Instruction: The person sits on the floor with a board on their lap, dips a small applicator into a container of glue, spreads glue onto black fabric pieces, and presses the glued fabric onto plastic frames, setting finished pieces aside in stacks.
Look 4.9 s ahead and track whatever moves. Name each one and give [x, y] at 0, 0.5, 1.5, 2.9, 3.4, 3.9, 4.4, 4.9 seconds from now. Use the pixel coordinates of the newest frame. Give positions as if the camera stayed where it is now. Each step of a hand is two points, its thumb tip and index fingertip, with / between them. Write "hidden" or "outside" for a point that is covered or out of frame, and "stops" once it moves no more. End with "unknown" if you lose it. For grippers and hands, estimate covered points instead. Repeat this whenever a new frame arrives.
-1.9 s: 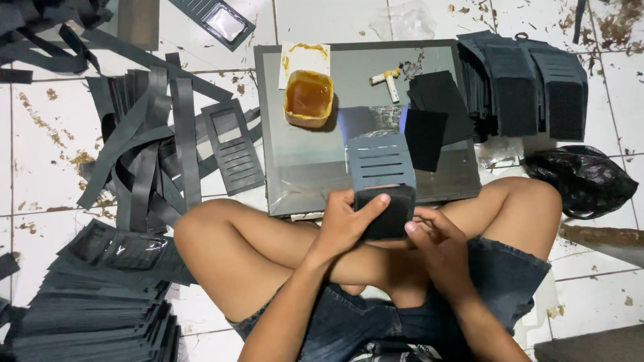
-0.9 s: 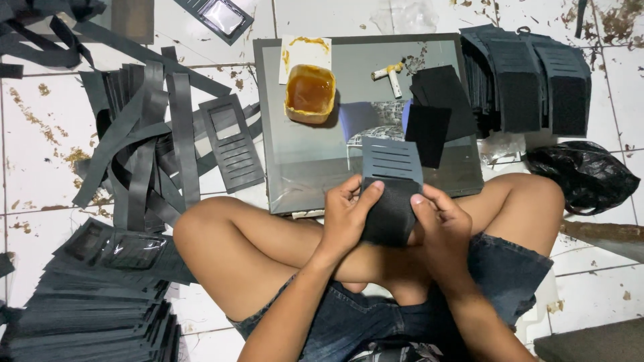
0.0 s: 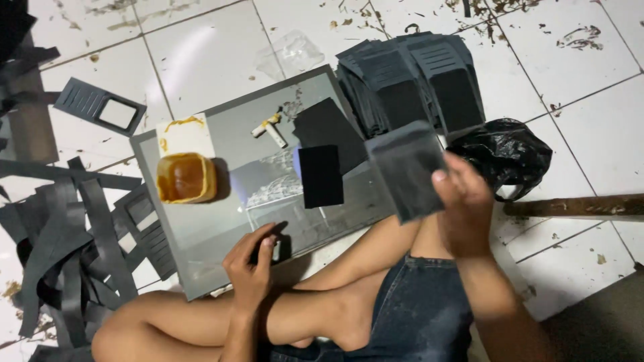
gray slotted frame with black fabric backing: [411, 171] [442, 83] stops
gray slotted frame with clear window: [149, 231] [149, 231] [149, 231] [146, 214] [40, 253] [282, 259] [289, 275] [289, 212]
black rectangular fabric piece: [321, 176] [321, 176] [321, 167] [332, 149] stops
left hand: [270, 240]/[273, 226] [271, 243]/[265, 222] [263, 230]/[265, 251] [179, 227]/[154, 226] [81, 272]/[69, 258] [266, 292]/[267, 270] [255, 281]/[260, 268] [251, 267]/[252, 250]
right hand: [440, 180]/[436, 154] [486, 95]/[500, 80] [336, 178]/[343, 174] [296, 216]/[294, 205] [290, 226]/[294, 211] [313, 234]/[304, 216] [332, 226]/[332, 218] [327, 233]/[332, 225]

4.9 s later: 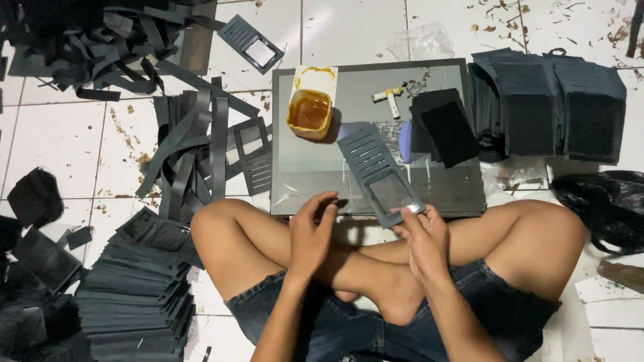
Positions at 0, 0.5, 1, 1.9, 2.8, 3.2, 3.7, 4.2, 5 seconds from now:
white glue applicator stick: [392, 105] [392, 105] [398, 109] [399, 95] [319, 116] [329, 111] [363, 139] [427, 155] [402, 167]
left hand: [333, 209]/[339, 194] [358, 186]/[358, 159] [361, 190]/[357, 161] [362, 188]/[356, 161] [364, 188]/[349, 167] [364, 189]/[351, 148] [363, 185]/[352, 150] stops
right hand: [403, 209]/[409, 205] [410, 203]/[424, 197] [391, 117]/[395, 101] [402, 94]/[402, 91] [309, 115]/[312, 108] [329, 101]/[329, 103] [364, 116]/[358, 128] [432, 157]/[436, 151] [401, 171]/[402, 166]

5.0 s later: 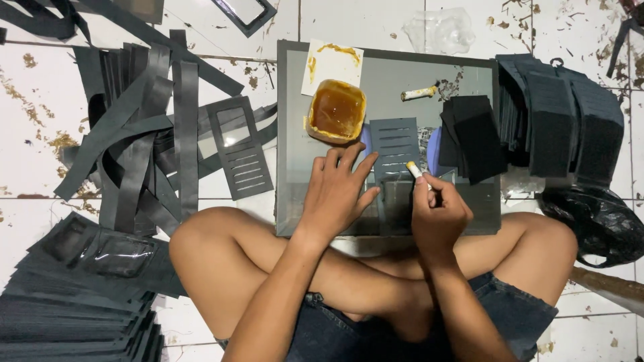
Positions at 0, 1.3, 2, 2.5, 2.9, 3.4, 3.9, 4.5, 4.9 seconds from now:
white glue applicator stick: [418, 174] [387, 223] [424, 215] [393, 177] [427, 175] [431, 217] [427, 236] [390, 245] [426, 177]
left hand: [376, 190]/[375, 154] [358, 182]/[371, 157] [364, 180]/[371, 157] [372, 186]/[371, 158] stops
right hand: [420, 180]/[424, 176] [389, 227]/[390, 222] [437, 220]/[439, 209] [398, 181]/[397, 177] [430, 176]/[430, 176] [433, 214]/[433, 214] [426, 239]/[426, 236] [401, 246]/[400, 241] [433, 178]/[433, 175]

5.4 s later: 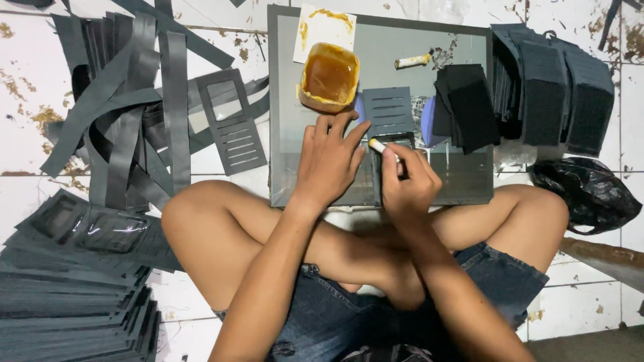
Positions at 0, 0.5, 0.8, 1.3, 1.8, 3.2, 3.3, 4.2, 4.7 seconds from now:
white glue applicator stick: [380, 148] [447, 95] [423, 71] [437, 72] [437, 72] [442, 68] [423, 60] [382, 76] [342, 74]
black rectangular fabric piece: [473, 116] [473, 116] [473, 116] [503, 114] [531, 155] [382, 169] [374, 163] [357, 170] [355, 174]
left hand: [361, 150]/[368, 126] [358, 147]/[373, 118] [359, 145]/[369, 117] [363, 143]/[375, 123] [372, 159]/[384, 152] [367, 153]/[360, 158] [362, 149]/[354, 157] [364, 150]/[351, 157] [364, 148]/[346, 159]
right hand: [387, 149]/[387, 147] [446, 112]/[457, 106] [414, 84]/[429, 66] [458, 143]/[480, 131] [488, 153]/[492, 150] [449, 81]/[448, 72] [433, 72]/[429, 56] [402, 65]/[394, 65] [344, 64]/[351, 64]

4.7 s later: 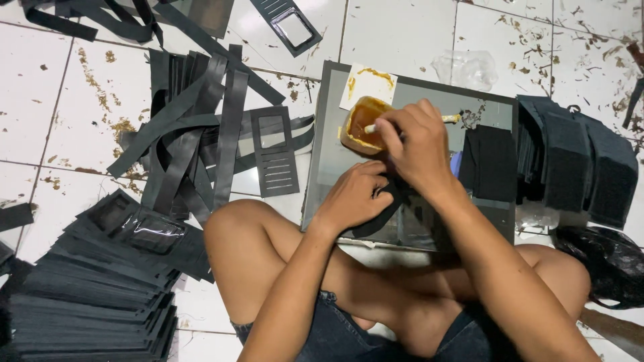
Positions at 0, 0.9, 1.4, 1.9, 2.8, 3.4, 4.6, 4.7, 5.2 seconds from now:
white glue applicator stick: [373, 128] [504, 165] [435, 241] [429, 238] [431, 243] [425, 231] [455, 242] [450, 234] [426, 234]
left hand: [386, 192]/[369, 201] [389, 191]/[383, 198] [386, 191]/[374, 198] stops
right hand: [377, 121]/[382, 121] [518, 157]/[500, 160] [448, 246]/[449, 242] [445, 241]/[443, 241] [443, 238]/[443, 241] [437, 224]/[435, 227] [469, 231]/[469, 240] [467, 226]/[465, 233] [435, 224]/[435, 229]

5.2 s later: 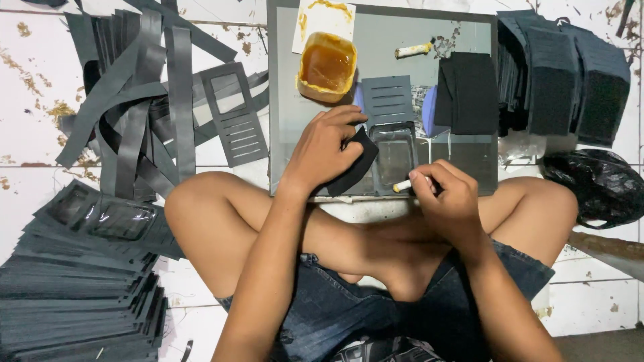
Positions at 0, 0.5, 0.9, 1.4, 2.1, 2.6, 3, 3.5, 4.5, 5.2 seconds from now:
white glue applicator stick: [404, 185] [409, 194] [413, 183] [410, 187] [405, 194] [470, 154] [451, 43] [427, 46] [445, 52] [445, 52]
black rectangular fabric piece: [354, 166] [355, 166] [355, 166] [356, 167] [355, 165] [354, 160] [364, 159] [366, 157] [398, 181] [389, 164]
left hand: [355, 143]/[345, 154] [355, 143]/[345, 152] [355, 143]/[345, 153] [358, 144]/[347, 153] [356, 143]/[346, 153] [355, 145]/[346, 152] [359, 158]/[338, 168] [359, 153]/[341, 163] [385, 185]/[382, 184] [373, 161]/[364, 166]
right hand: [413, 173]/[413, 179] [418, 181]/[418, 190] [427, 174]/[423, 180] [421, 180]/[420, 183] [412, 185]/[411, 189] [488, 155]/[480, 147] [451, 62]/[461, 66] [419, 70]/[433, 60] [413, 182]/[414, 177] [402, 157]/[408, 160]

